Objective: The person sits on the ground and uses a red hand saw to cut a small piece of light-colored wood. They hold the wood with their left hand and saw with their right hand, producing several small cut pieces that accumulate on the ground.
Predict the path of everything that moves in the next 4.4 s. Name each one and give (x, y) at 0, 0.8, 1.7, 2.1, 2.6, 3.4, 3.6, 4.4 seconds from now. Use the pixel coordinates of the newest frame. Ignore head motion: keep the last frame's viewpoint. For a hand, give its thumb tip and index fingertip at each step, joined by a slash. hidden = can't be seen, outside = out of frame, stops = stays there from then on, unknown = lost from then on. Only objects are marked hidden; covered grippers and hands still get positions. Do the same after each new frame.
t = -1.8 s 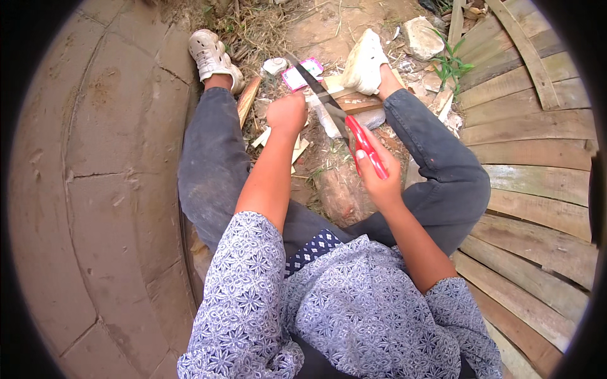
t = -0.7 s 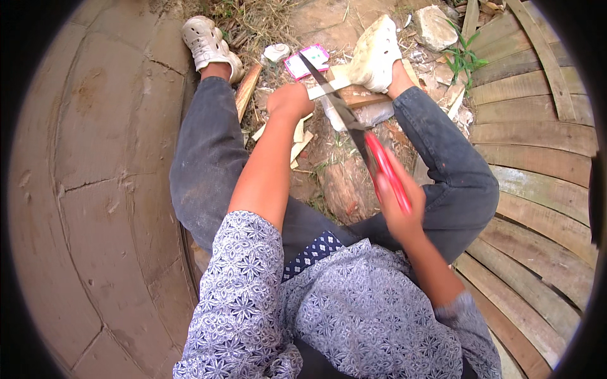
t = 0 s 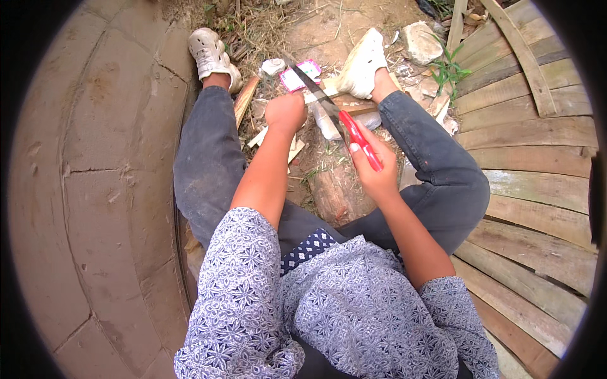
red-handled hand saw: (333, 111) (343, 106) (343, 119) (338, 105) (358, 136) (336, 110) (360, 146) (344, 129)
right hand: (354, 146)/(359, 122) (367, 144)/(370, 122) (371, 158)/(374, 133) (369, 142)/(371, 122) (388, 174)/(392, 150) (363, 146)/(366, 123) (386, 191)/(391, 163) (373, 168)/(377, 144)

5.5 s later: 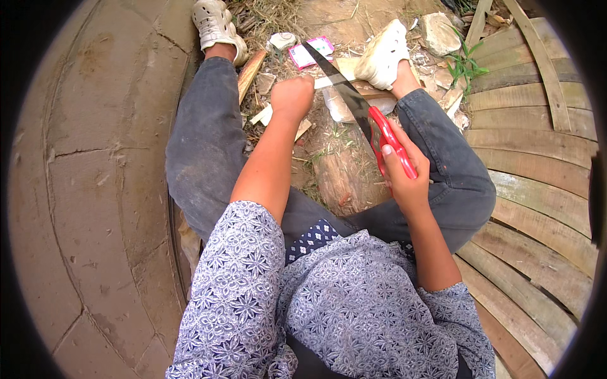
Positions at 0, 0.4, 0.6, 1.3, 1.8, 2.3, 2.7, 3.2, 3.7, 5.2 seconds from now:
red-handled hand saw: (360, 109) (384, 152) (368, 100) (368, 111) (370, 128) (358, 110) (366, 118) (360, 116) (372, 136) (363, 108)
left hand: (307, 89)/(303, 89) (305, 91)/(301, 90) (303, 91)/(302, 90) (330, 91)/(304, 90) (328, 93)/(311, 90) (323, 94)/(304, 92) (320, 93)/(307, 89) (303, 84)/(303, 84) (308, 95)/(304, 91) (322, 93)/(311, 89)
right hand: (386, 149)/(390, 125) (410, 204)/(416, 177) (398, 144)/(403, 122) (397, 151)/(399, 127) (395, 178)/(401, 152) (378, 149)/(385, 122) (387, 162)/(393, 138) (384, 161)/(392, 135) (396, 187)/(402, 161) (384, 150)/(390, 126)

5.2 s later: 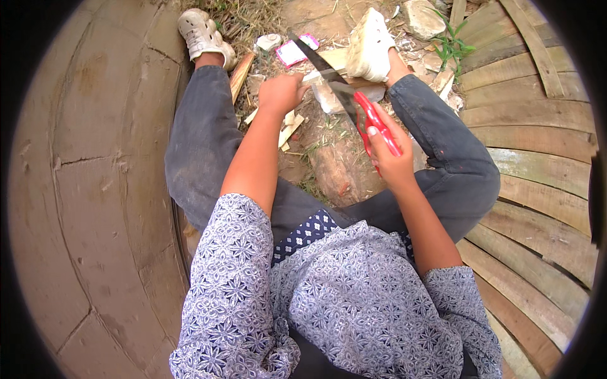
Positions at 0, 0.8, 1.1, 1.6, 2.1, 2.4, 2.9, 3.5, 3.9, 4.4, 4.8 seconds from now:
red-handled hand saw: (345, 95) (344, 100) (351, 96) (352, 108) (363, 125) (363, 111) (364, 88) (345, 86) (380, 130) (342, 92) (349, 93)
left hand: (308, 87)/(297, 85) (309, 72)/(294, 82) (315, 74)/(296, 84) (316, 83)/(296, 83) (316, 86)/(295, 84) (313, 76)/(291, 76) (311, 75)/(290, 77) (310, 75)/(289, 77) (310, 77)/(290, 77) (311, 76)/(292, 78) (312, 77)/(300, 68)
right hand: (371, 132)/(374, 110) (369, 141)/(373, 115) (376, 137)/(380, 111) (377, 152)/(381, 129) (390, 174)/(396, 147) (389, 156)/(394, 128) (398, 139)/(399, 115) (372, 124)/(375, 100) (409, 174)/(414, 145) (370, 130)/(374, 104) (375, 132)/(380, 106)

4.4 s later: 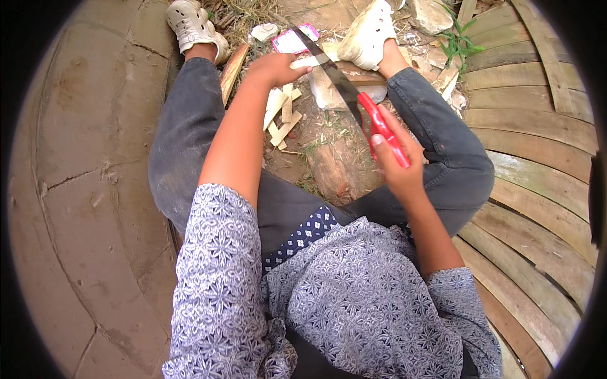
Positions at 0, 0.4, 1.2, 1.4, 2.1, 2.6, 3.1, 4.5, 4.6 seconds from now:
red-handled hand saw: (349, 95) (357, 97) (363, 110) (388, 86) (380, 90) (350, 93) (368, 129) (372, 136) (353, 107)
left hand: (313, 71)/(291, 72) (313, 72)/(300, 62) (314, 77)/(298, 73) (312, 76)/(297, 72) (309, 74)/(294, 65) (300, 79)/(294, 68) (299, 79)/(293, 69) (305, 82)/(294, 77) (303, 84)/(293, 78)
right hand: (377, 138)/(383, 109) (383, 142)/(389, 112) (389, 158)/(393, 132) (431, 145)/(435, 112) (423, 143)/(420, 114) (378, 139)/(380, 113) (389, 180)/(394, 153) (394, 190)/(394, 171) (376, 151)/(374, 132)

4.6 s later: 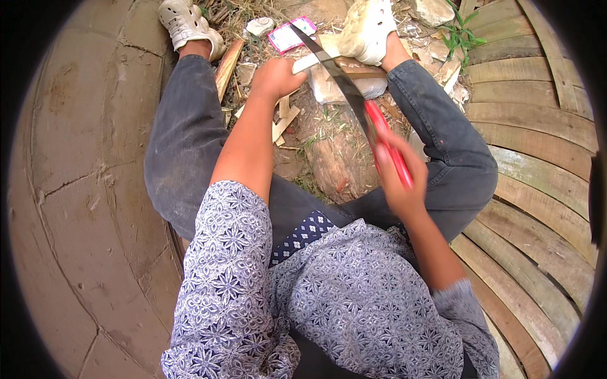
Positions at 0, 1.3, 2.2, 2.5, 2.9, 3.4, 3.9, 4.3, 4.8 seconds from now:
red-handled hand saw: (356, 100) (426, 85) (476, 107) (478, 92) (461, 64) (462, 66) (457, 68) stops
thin light-colored wood strip: (312, 60) (344, 52) (344, 52) (344, 52) (344, 52) (350, 54) stops
short light-colored wood piece: hidden (283, 76) (314, 47) (319, 41) (338, 39) hidden hidden hidden hidden
left hand: (304, 76)/(294, 70) (277, 88)/(271, 77) (317, 64)/(307, 49) (322, 46)/(314, 40) (335, 52)/(333, 33) (338, 63)/(339, 50) (335, 59)/(331, 49) stops
right hand: (379, 147)/(378, 127) (462, 170)/(460, 143) (505, 221)/(512, 189) (504, 197)/(505, 169) (489, 137)/(486, 116) (491, 130)/(483, 109) (486, 129)/(477, 108) (482, 128)/(473, 107) (480, 128)/(471, 108)

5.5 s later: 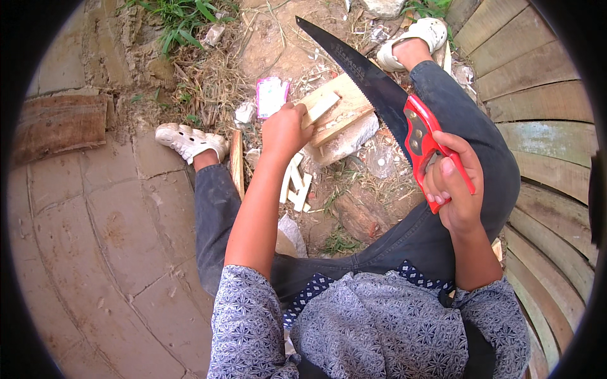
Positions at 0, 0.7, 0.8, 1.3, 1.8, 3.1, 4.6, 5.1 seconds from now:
red-handled hand saw: (391, 104) (391, 102) (393, 101) (390, 103) (388, 106) (388, 108) (392, 161) (350, 216)
thin light-colored wood strip: (321, 108) (315, 98) (307, 96) (313, 111) (307, 112) (311, 112) (323, 102) (329, 99)
left hand: (311, 127)/(302, 118) (303, 123)/(313, 122) (299, 119)/(300, 120) (309, 128)/(292, 122) (307, 126)/(291, 121) (310, 126)/(296, 117) (317, 118)/(307, 111) (322, 117)/(312, 105)
right hand: (447, 161)/(433, 135) (446, 163)/(433, 137) (448, 162)/(434, 136) (443, 161)/(430, 136) (441, 164)/(427, 138) (437, 166)/(423, 139) (449, 257)/(447, 220) (432, 329)/(433, 296)

